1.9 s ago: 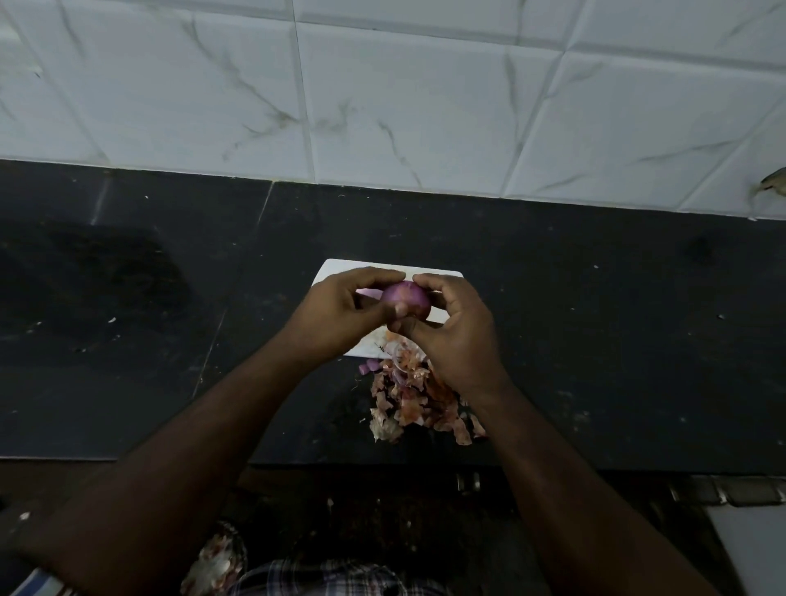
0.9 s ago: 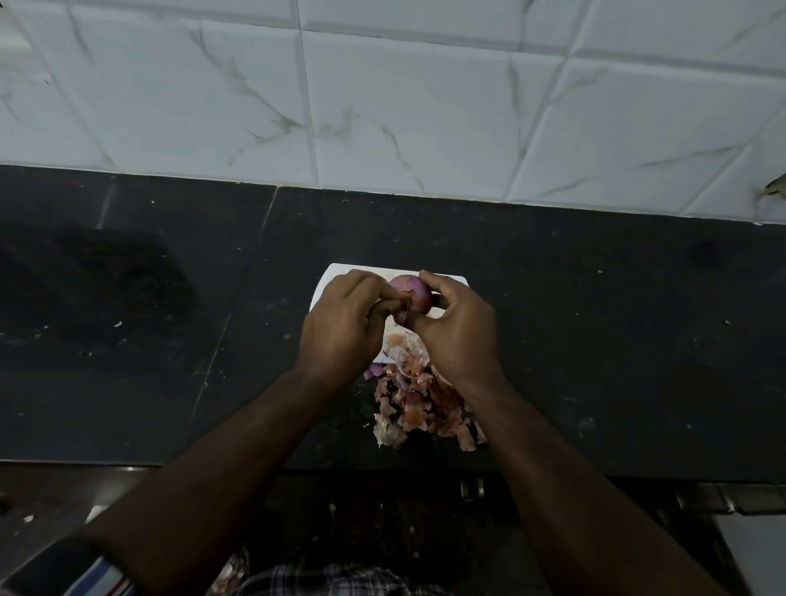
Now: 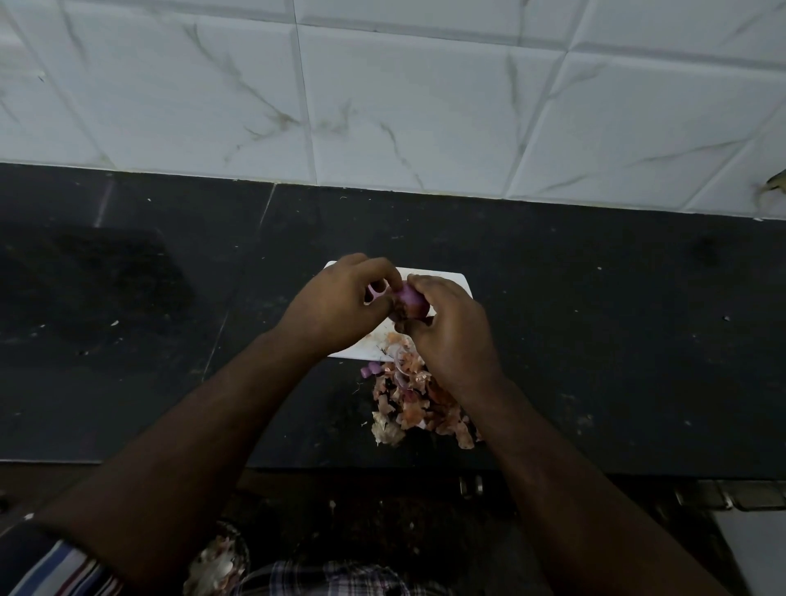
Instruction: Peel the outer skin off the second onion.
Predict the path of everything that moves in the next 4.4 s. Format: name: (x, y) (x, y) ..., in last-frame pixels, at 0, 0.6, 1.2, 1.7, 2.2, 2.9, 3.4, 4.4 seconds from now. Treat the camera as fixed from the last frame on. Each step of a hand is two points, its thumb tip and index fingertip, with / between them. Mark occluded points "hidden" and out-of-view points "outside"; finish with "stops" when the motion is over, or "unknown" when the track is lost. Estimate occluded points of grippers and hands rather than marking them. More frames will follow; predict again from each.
dark purple onion: (411, 301) (413, 298) (420, 299) (420, 308) (420, 313) (406, 316) stops
left hand: (392, 296)/(400, 287) (383, 322)/(385, 324) (394, 302)/(407, 300) (377, 325)/(392, 321) (424, 311)/(415, 299) (381, 286)/(386, 297) (397, 317)/(409, 303) (400, 314)/(404, 305)
right hand: (401, 317)/(410, 277) (404, 313)/(421, 273) (403, 319)/(415, 288) (408, 316)/(425, 287) (402, 336)/(413, 290) (383, 341)/(397, 289) (394, 341)/(406, 298) (390, 341)/(408, 291)

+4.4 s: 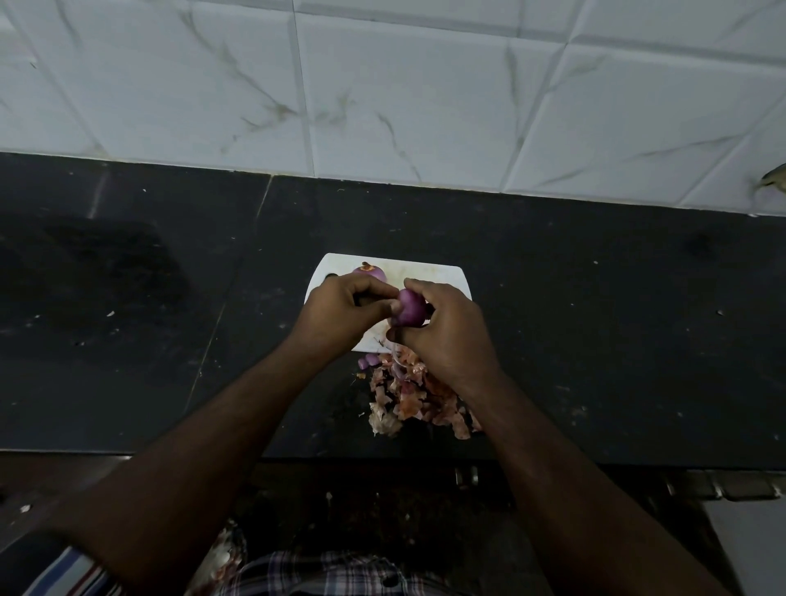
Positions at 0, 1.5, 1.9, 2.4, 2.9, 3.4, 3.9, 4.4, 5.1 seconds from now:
dark purple onion: (410, 308) (413, 313) (416, 322) (410, 321) (416, 332) (413, 335) (430, 336) (428, 331) (412, 316)
left hand: (398, 305)/(402, 297) (368, 300)/(375, 320) (399, 313)/(402, 309) (380, 298)/(390, 309) (405, 312)/(408, 314) (397, 297)/(398, 326) (409, 317)/(415, 322) (381, 306)/(388, 327) (403, 284)/(416, 301)
right hand: (388, 332)/(405, 283) (393, 337)/(414, 286) (405, 342)/(417, 299) (409, 331)/(409, 295) (431, 319)/(414, 320) (424, 322)/(412, 323) (432, 322)/(428, 318) (435, 318)/(430, 304) (431, 304)/(431, 292)

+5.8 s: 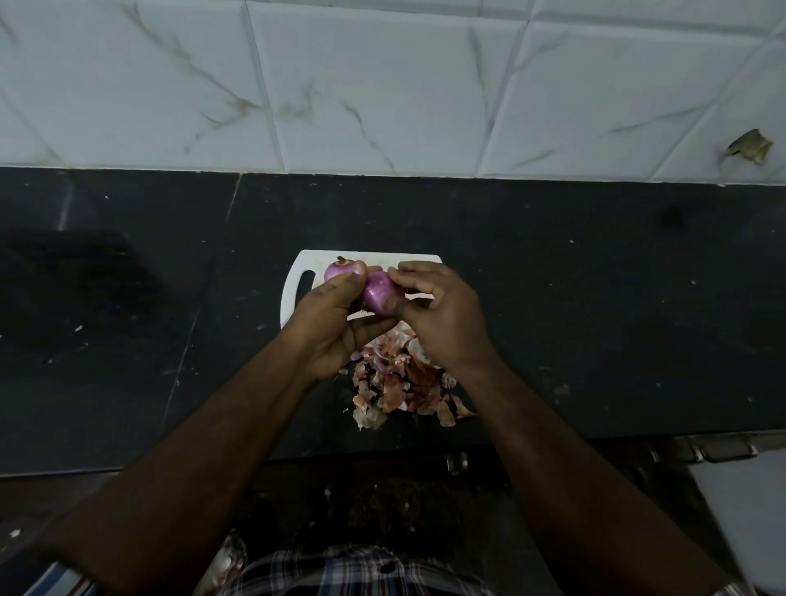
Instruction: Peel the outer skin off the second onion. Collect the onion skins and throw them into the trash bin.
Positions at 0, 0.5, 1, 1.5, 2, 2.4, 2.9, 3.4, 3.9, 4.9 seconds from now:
dark purple onion: (381, 294) (381, 286) (385, 283) (385, 285) (380, 286) (379, 283) (380, 283) (371, 288) (373, 317) (383, 257)
left hand: (363, 266)/(384, 276) (359, 260)/(381, 273) (372, 263)/(379, 265) (360, 269)/(376, 268) (354, 271)/(373, 267) (358, 269)/(373, 263) (359, 271)/(369, 264) (354, 277)/(360, 270) (373, 294)/(379, 299) (383, 231)/(375, 235)
right hand: (387, 297)/(390, 270) (415, 284)/(408, 283) (404, 282)/(406, 270) (410, 277)/(402, 270) (402, 291)/(406, 266) (396, 293)/(408, 273) (397, 295)/(405, 285) (415, 320)/(405, 308) (370, 338)/(375, 297) (378, 299)/(385, 267)

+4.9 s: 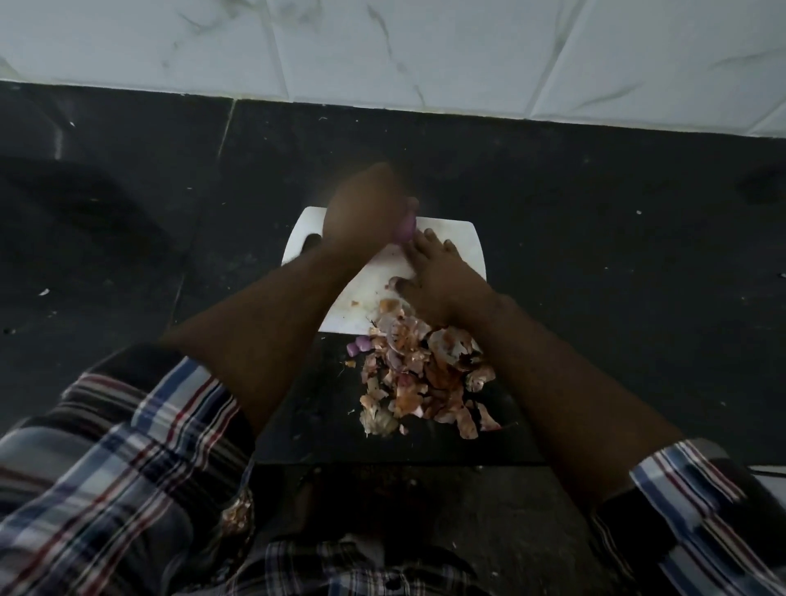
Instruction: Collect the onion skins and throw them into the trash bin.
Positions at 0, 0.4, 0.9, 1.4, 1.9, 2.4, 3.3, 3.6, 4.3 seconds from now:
dark purple onion: (405, 224) (411, 239) (407, 235) stops
pile of onion skins: (418, 371) (418, 371) (418, 371) (419, 396) (427, 399) (416, 390) (396, 374) (271, 443) (139, 551)
left hand: (409, 193)/(397, 197) (423, 212)/(404, 213) (407, 229)/(403, 209) (394, 315)/(389, 292) (377, 428)/(372, 329) (397, 445)/(378, 328) (373, 391)/(378, 366) (261, 462)/(263, 435) (135, 560)/(133, 529)
right hand: (396, 276)/(406, 235) (389, 306)/(384, 271) (441, 313)/(442, 278) (407, 333)/(403, 296) (479, 465)/(480, 349) (439, 440)/(443, 326) (398, 388)/(388, 356) (277, 466)/(265, 424) (129, 580)/(139, 533)

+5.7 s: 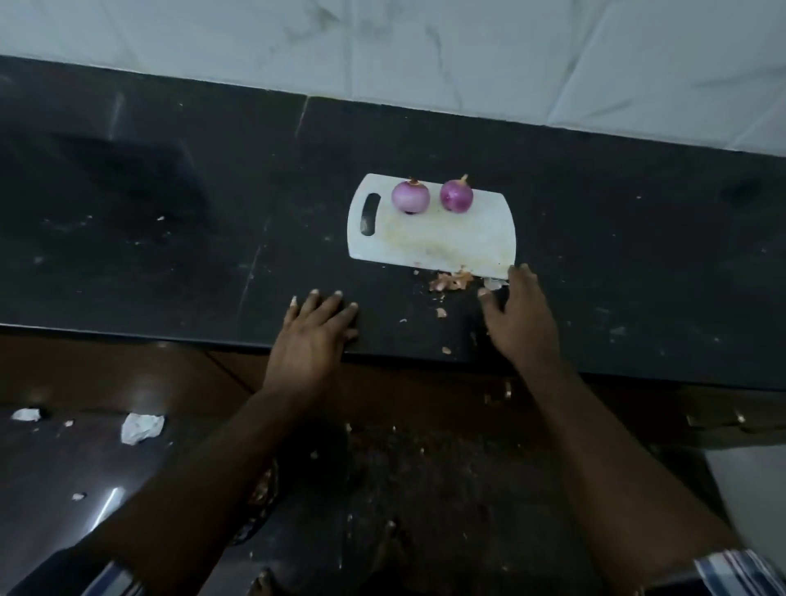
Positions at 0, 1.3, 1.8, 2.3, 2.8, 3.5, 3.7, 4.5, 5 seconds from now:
small onion skin scraps: (453, 283) (419, 300) (413, 314) (411, 311) (418, 305) (401, 321) (403, 323) (381, 394) (363, 393)
left hand: (342, 333)/(347, 306) (408, 277)/(419, 256) (388, 321)/(396, 289) (384, 276)/(396, 244) (385, 273)/(393, 249) (353, 286)/(370, 275) (371, 376)/(400, 374) (376, 377)/(406, 381) (362, 377)/(391, 380)
right hand: (483, 289)/(513, 268) (440, 280)/(433, 263) (453, 344)/(463, 312) (414, 270)/(413, 246) (456, 272)/(465, 259) (421, 302)/(417, 282) (440, 281)/(432, 267) (438, 295)/(423, 288) (413, 238)/(403, 236)

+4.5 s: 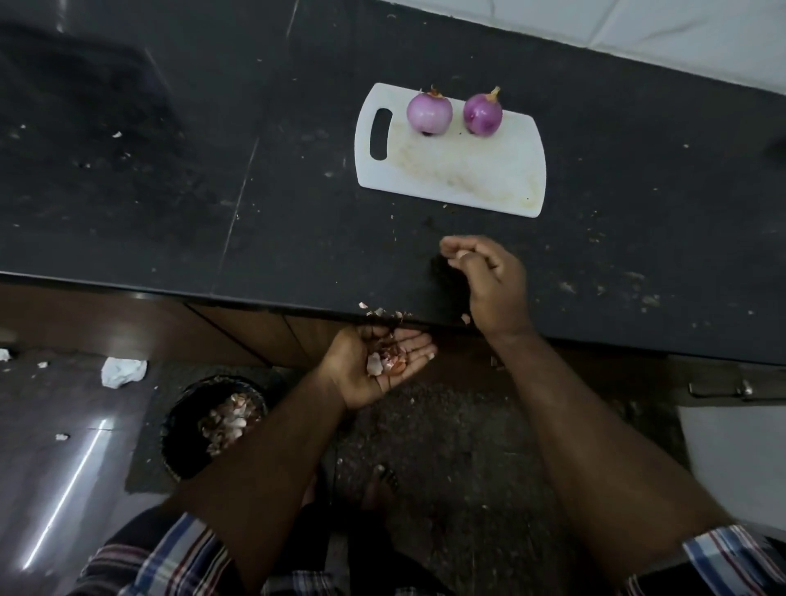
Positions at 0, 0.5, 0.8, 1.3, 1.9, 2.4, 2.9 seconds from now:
small onion skin scraps: (387, 358) (368, 356) (359, 356) (355, 356) (268, 387) (174, 430) (158, 433)
left hand: (382, 339)/(415, 344) (367, 339)/(400, 343) (359, 336)/(394, 339) (351, 322)/(386, 321) (280, 343)/(295, 348) (178, 410)/(192, 406) (138, 416)/(188, 414)
right hand: (464, 251)/(445, 242) (437, 179)/(423, 177) (369, 225)/(351, 220) (331, 292)/(309, 283) (259, 347)/(243, 334) (180, 410)/(178, 401) (165, 407)/(178, 403)

